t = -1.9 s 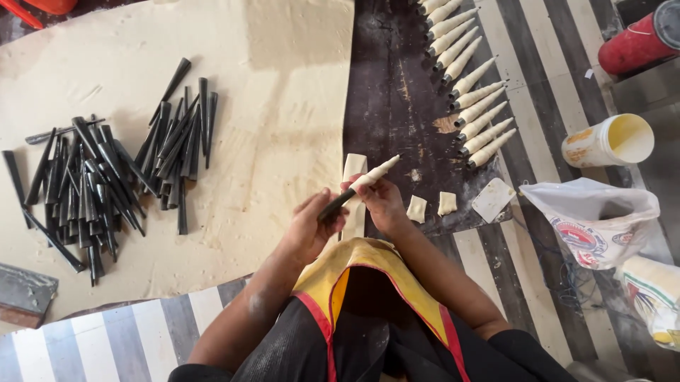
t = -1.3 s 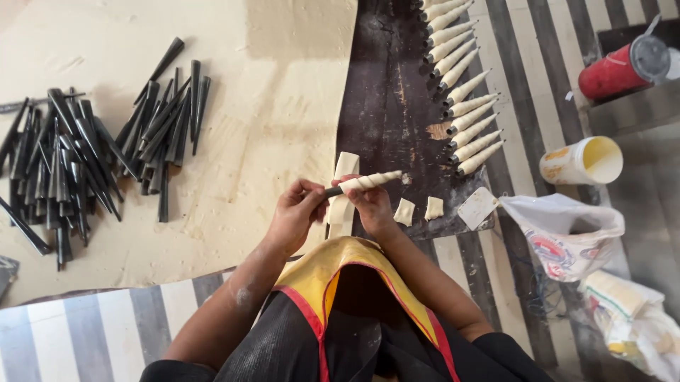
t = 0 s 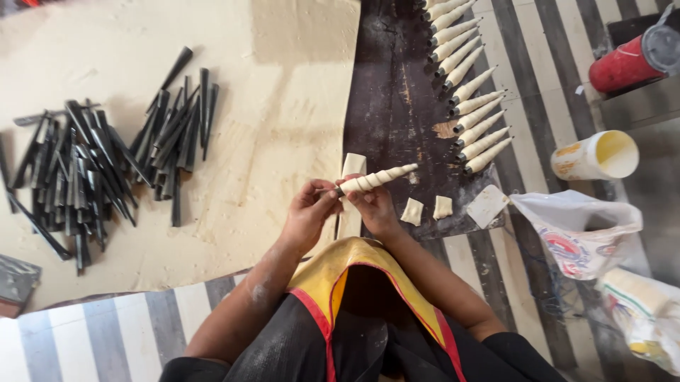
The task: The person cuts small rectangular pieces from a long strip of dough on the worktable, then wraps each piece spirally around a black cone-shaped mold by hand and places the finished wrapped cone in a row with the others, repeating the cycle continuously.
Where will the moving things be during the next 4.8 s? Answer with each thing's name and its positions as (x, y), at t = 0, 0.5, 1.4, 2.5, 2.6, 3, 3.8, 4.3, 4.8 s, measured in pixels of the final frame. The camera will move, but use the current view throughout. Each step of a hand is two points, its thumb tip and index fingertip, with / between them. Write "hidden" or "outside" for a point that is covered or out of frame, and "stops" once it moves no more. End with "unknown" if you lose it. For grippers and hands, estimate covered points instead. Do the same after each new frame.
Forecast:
dough-wrapped cone mold: (375, 179) (377, 173) (393, 173) (387, 175) (387, 178) (374, 197) (468, 191) (501, 170) (510, 154)
white plastic dough scraper: (487, 206) (487, 206) (487, 206) (487, 206) (487, 206) (487, 206) (487, 206) (484, 207) (508, 185)
left hand: (330, 191)/(332, 189) (334, 194)/(332, 190) (329, 196)/(331, 192) (335, 205)/(329, 195) (341, 203)/(330, 183) (335, 194)/(330, 181) (423, 209)/(422, 186) (458, 189)/(462, 170) (347, 207)/(343, 196)
right hand: (351, 194)/(346, 180) (350, 192)/(345, 179) (350, 198)/(344, 185) (344, 202)/(340, 198) (341, 206)/(338, 199) (332, 209)/(328, 207) (398, 211)/(393, 209) (464, 218)/(463, 213) (405, 196)/(402, 194)

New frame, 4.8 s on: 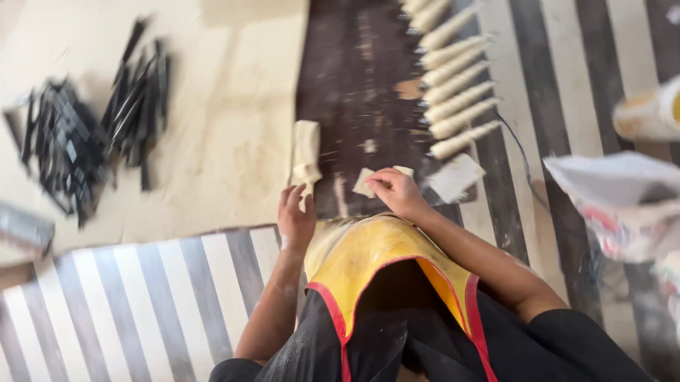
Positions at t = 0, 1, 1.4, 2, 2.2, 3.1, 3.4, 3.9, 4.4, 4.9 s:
black cone mold: hidden hidden (240, 137) (317, 155) (297, 143) (309, 177) (303, 195) (304, 171) (316, 169) (308, 183)
dough strip: (306, 153) (317, 165) (331, 170) (333, 163) (320, 176) (330, 176) (329, 183) (327, 173) (329, 165) (331, 164)
left hand: (310, 197)/(305, 185) (176, 127)/(166, 112) (240, 166)/(237, 152) (314, 182)/(312, 179) (303, 162)/(301, 160) (290, 189)/(294, 184) (285, 195)/(297, 187) (286, 191)/(290, 173) (290, 194)/(307, 191) (291, 183)/(301, 186)
right hand: (370, 183)/(368, 179) (345, 136)/(333, 135) (328, 167)/(322, 165) (317, 185)/(322, 162) (310, 188)/(305, 182) (332, 164)/(324, 160) (332, 161)/(325, 155) (335, 156)/(325, 150) stops

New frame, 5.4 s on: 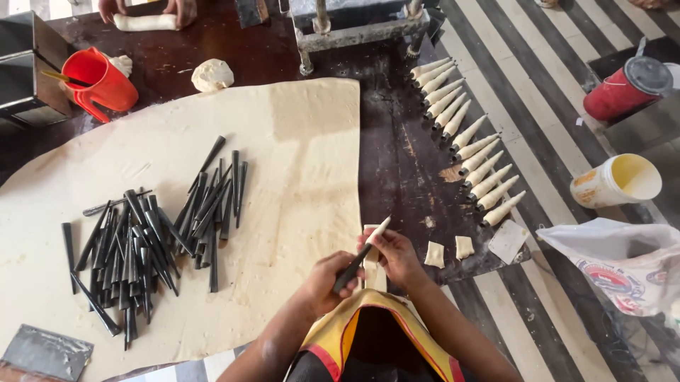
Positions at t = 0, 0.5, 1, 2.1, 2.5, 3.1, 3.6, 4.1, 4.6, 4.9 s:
black cone mold: (361, 255) (364, 250) (373, 237) (381, 233) (384, 230) (386, 230) (382, 229) (378, 228) (372, 219) (374, 223)
dough strip: (374, 240) (375, 236) (381, 233) (387, 230) (386, 230) (388, 228) (384, 227) (379, 228) (372, 219) (374, 223)
left hand: (350, 257)/(356, 260) (356, 258)/(354, 258) (351, 255)/(345, 241) (349, 244)/(355, 242) (348, 244)/(347, 243) (345, 244)/(347, 240) (339, 245)/(339, 239) (338, 248)/(335, 241) stops
right hand: (377, 237)/(367, 232) (375, 241)/(364, 240) (373, 241)/(365, 235) (373, 240)/(367, 230) (369, 241)/(364, 229) (365, 244)/(363, 230) (358, 244)/(353, 230) (355, 247)/(351, 230) stops

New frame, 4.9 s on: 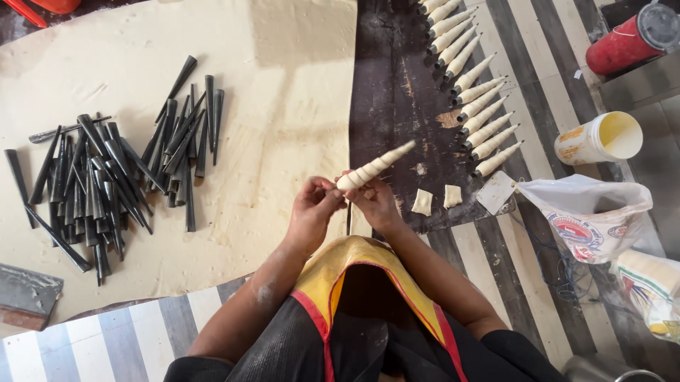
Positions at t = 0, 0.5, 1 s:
black cone mold: (374, 168) (372, 168) (344, 164)
dough strip: (374, 168) (372, 168) (344, 164)
left hand: (336, 191)/(330, 188) (333, 193)/(327, 190) (335, 184)/(325, 173)
right hand: (349, 193)/(345, 176) (346, 194)/(341, 180) (333, 198)/(329, 195)

